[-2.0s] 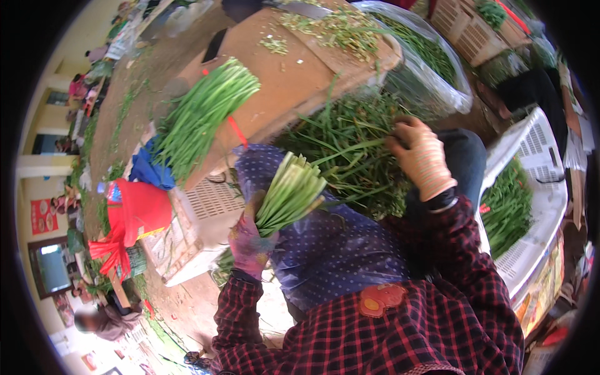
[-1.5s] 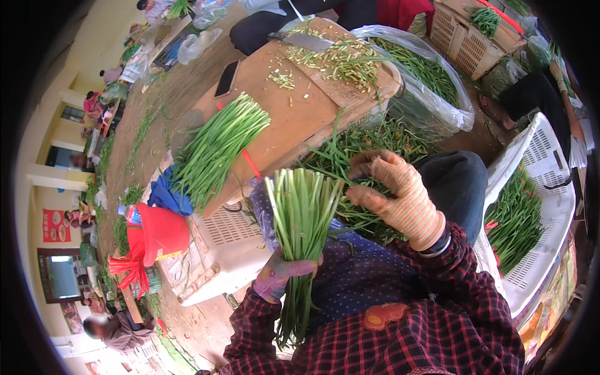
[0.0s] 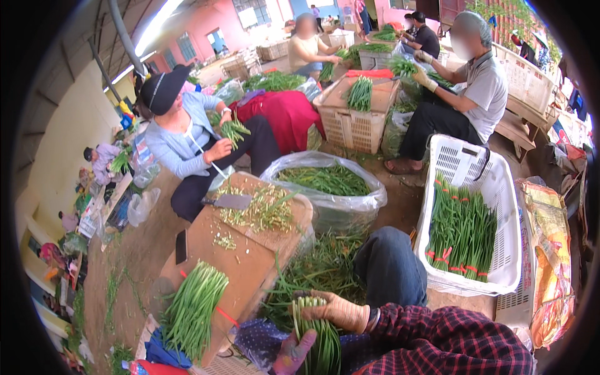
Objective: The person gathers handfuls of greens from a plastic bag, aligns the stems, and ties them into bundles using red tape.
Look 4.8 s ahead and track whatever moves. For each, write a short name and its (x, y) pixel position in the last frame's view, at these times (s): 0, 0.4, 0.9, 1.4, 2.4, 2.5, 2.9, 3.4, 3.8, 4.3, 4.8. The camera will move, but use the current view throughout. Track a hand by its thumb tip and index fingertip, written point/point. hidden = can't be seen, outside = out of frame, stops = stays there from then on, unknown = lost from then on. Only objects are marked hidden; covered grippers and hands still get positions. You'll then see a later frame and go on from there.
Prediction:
handful of green stalks: (317, 337) (338, 325) (366, 246) (288, 311) (168, 295) (180, 290) (191, 282) hidden hidden hidden hidden
left hand: (312, 331)/(313, 324) (340, 320)/(339, 314) (296, 345)/(278, 330) (323, 316)/(282, 293) (173, 307)/(155, 291) (184, 299)/(167, 282) (198, 290)/(183, 272) (209, 302)/(188, 272) (202, 300)/(191, 274) stops
right hand: (305, 313)/(294, 299) (328, 297)/(317, 287) (373, 230)/(377, 215) (258, 312)/(259, 298) (230, 301)/(230, 297) (229, 298)/(231, 294) (222, 298)/(223, 294) (217, 297)/(218, 293) (225, 305)/(223, 304) (223, 296)/(223, 294) (219, 288)/(226, 284)

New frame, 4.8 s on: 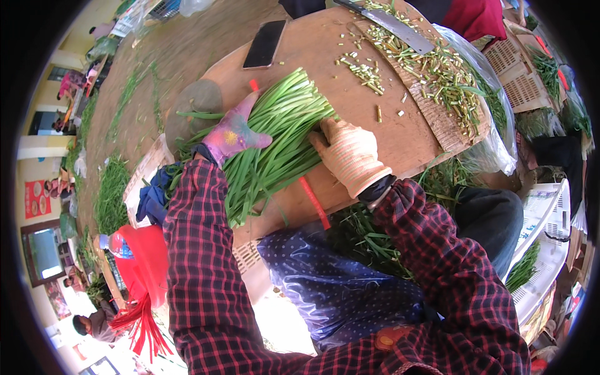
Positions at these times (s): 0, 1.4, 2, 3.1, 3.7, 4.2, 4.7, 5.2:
large bundle of green stalks: (264, 139) (260, 144) (257, 141) (263, 153) (240, 161) (235, 162) (229, 159) (225, 165)
strip of red tape: (311, 197) (311, 197) (311, 197) (309, 194) (298, 171) (297, 147) (304, 128) (304, 131)
left hand: (269, 139)/(262, 94) (281, 138)/(260, 94) (282, 139)/(259, 93) (292, 159)/(266, 99) (297, 164)/(271, 110) (314, 156)/(270, 111) (312, 151)/(269, 103) (316, 145)/(282, 116)
right hand: (312, 138)/(323, 135) (321, 139)/(325, 129) (317, 133)/(318, 128) (328, 220)/(332, 215) (316, 168)/(323, 159) (291, 130)/(302, 116) (273, 96)/(280, 95) (246, 133)/(244, 126)

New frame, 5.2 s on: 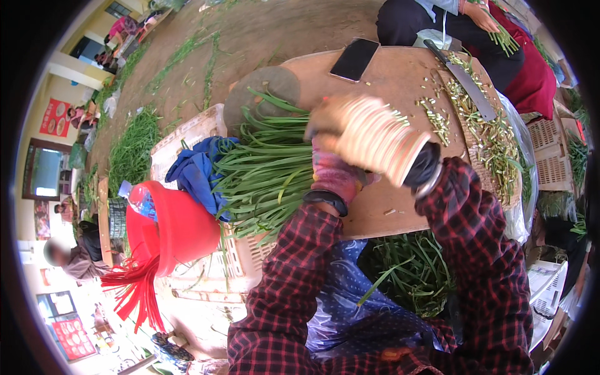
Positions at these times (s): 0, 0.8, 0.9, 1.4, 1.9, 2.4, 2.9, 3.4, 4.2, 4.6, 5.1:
large bundle of green stalks: (295, 159) (296, 166) (289, 171) (310, 165) (313, 154) (312, 154) (304, 155) (302, 156) (353, 209) (358, 196) (351, 188)
strip of red tape: (376, 155) (396, 166) (396, 166) (396, 166) (396, 166) (396, 166) (396, 166) (362, 139) (462, 263) (443, 250) (424, 237)
single green leaf: hidden hidden hidden (340, 77) (463, 75) hidden hidden hidden hidden hidden hidden
left hand: (375, 170)/(352, 132) (365, 139)/(352, 114) (369, 148)/(357, 119) (374, 174)/(354, 135) (371, 176)/(346, 126) (368, 177)/(344, 127) (360, 177)/(334, 106) (359, 177)/(344, 123) (399, 228)/(399, 164) (371, 193)/(378, 180) (382, 212)/(375, 164)
right hand: (327, 137)/(323, 129) (308, 152)/(305, 146) (295, 160)/(298, 153) (348, 92)/(340, 88) (475, 84)/(454, 76) (446, 223)/(437, 209) (355, 128)/(352, 124) (319, 118)/(328, 104) (416, 191)/(422, 184) (395, 206)/(400, 200) (434, 216)/(438, 193)

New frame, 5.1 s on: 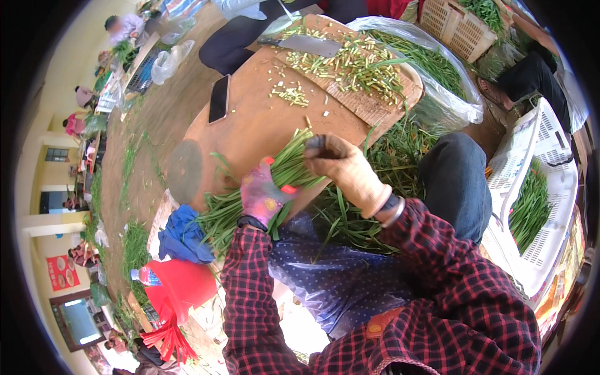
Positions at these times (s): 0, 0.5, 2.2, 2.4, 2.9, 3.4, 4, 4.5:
large bundle of green stalks: (262, 187) (263, 197) (264, 205) (267, 206) (266, 198) (279, 194) (270, 167) (213, 218)
strip of red tape: (288, 188) (289, 172) (281, 172) (285, 170) (285, 168) (290, 176) (299, 136) (199, 205)
left hand: (298, 189)/(271, 159) (300, 190)/(275, 160) (277, 171)/(274, 170) (282, 169)/(279, 170) (280, 170)/(277, 169) (281, 174)/(286, 166) (282, 147)/(276, 146) (163, 184)/(166, 169)
right hand: (311, 166)/(306, 147) (280, 168)/(285, 156) (267, 156)/(275, 154) (276, 157)/(283, 154) (276, 159)/(280, 157) (285, 162)/(278, 163) (294, 149)/(311, 143) (344, 318)/(337, 304)

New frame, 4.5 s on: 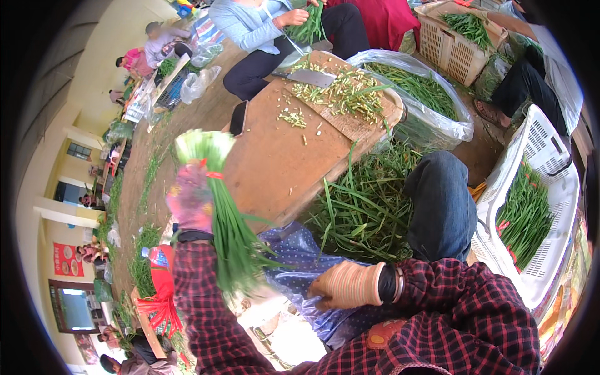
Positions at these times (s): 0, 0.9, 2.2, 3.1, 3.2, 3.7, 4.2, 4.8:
large bundle of green stalks: (223, 206) (283, 177) (292, 194) (306, 190) (306, 190) (301, 194) (302, 194) (299, 200)
strip of red tape: (213, 174) (290, 176) (301, 188) (321, 192) (318, 191) (309, 189) (312, 187) (298, 188)
left hand: (188, 172)/(192, 163) (283, 193)/(282, 166) (299, 206)/(327, 194) (292, 213)/(326, 191) (293, 213)/(325, 191) (290, 209)/(310, 189) (288, 218)/(311, 194) (283, 213)/(306, 191)
right hand: (321, 306)/(318, 294) (333, 203)/(335, 201) (347, 216)/(349, 209) (370, 226)/(377, 220) (374, 212)/(375, 210) (380, 230)/(379, 211) (370, 256)/(364, 229) (379, 225)/(379, 215)

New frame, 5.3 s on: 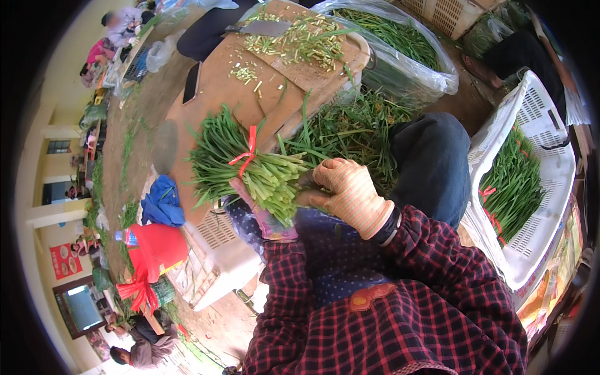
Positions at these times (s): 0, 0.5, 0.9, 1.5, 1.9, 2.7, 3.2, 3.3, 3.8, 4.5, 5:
large bundle of green stalks: (247, 164) (254, 163) (256, 162) (257, 162) (258, 162) (260, 163) (243, 169) (243, 169) (246, 170) (246, 170) (250, 167)
strip of red tape: (248, 155) (257, 150) (257, 147) (251, 145) (252, 144) (265, 152) (233, 160) (233, 158) (239, 158) (239, 159) (245, 155)
left hand: (232, 183)/(256, 155) (240, 177)/(265, 152) (241, 171)/(271, 147) (232, 175)/(271, 147) (234, 175)/(267, 148) (244, 176)/(266, 156) (220, 189)/(241, 161) (220, 187)/(243, 159) (226, 187)/(248, 162) (225, 187)/(247, 160) (232, 192)/(253, 159)
right hand: (304, 200)/(310, 184) (320, 177)/(325, 172) (320, 175)/(322, 166) (313, 167)/(314, 159) (305, 169)/(314, 162) (314, 182)/(313, 169) (357, 189)/(354, 182) (341, 193)/(344, 183) (299, 182)/(299, 174) (330, 186)/(334, 181) (298, 192)/(311, 187)

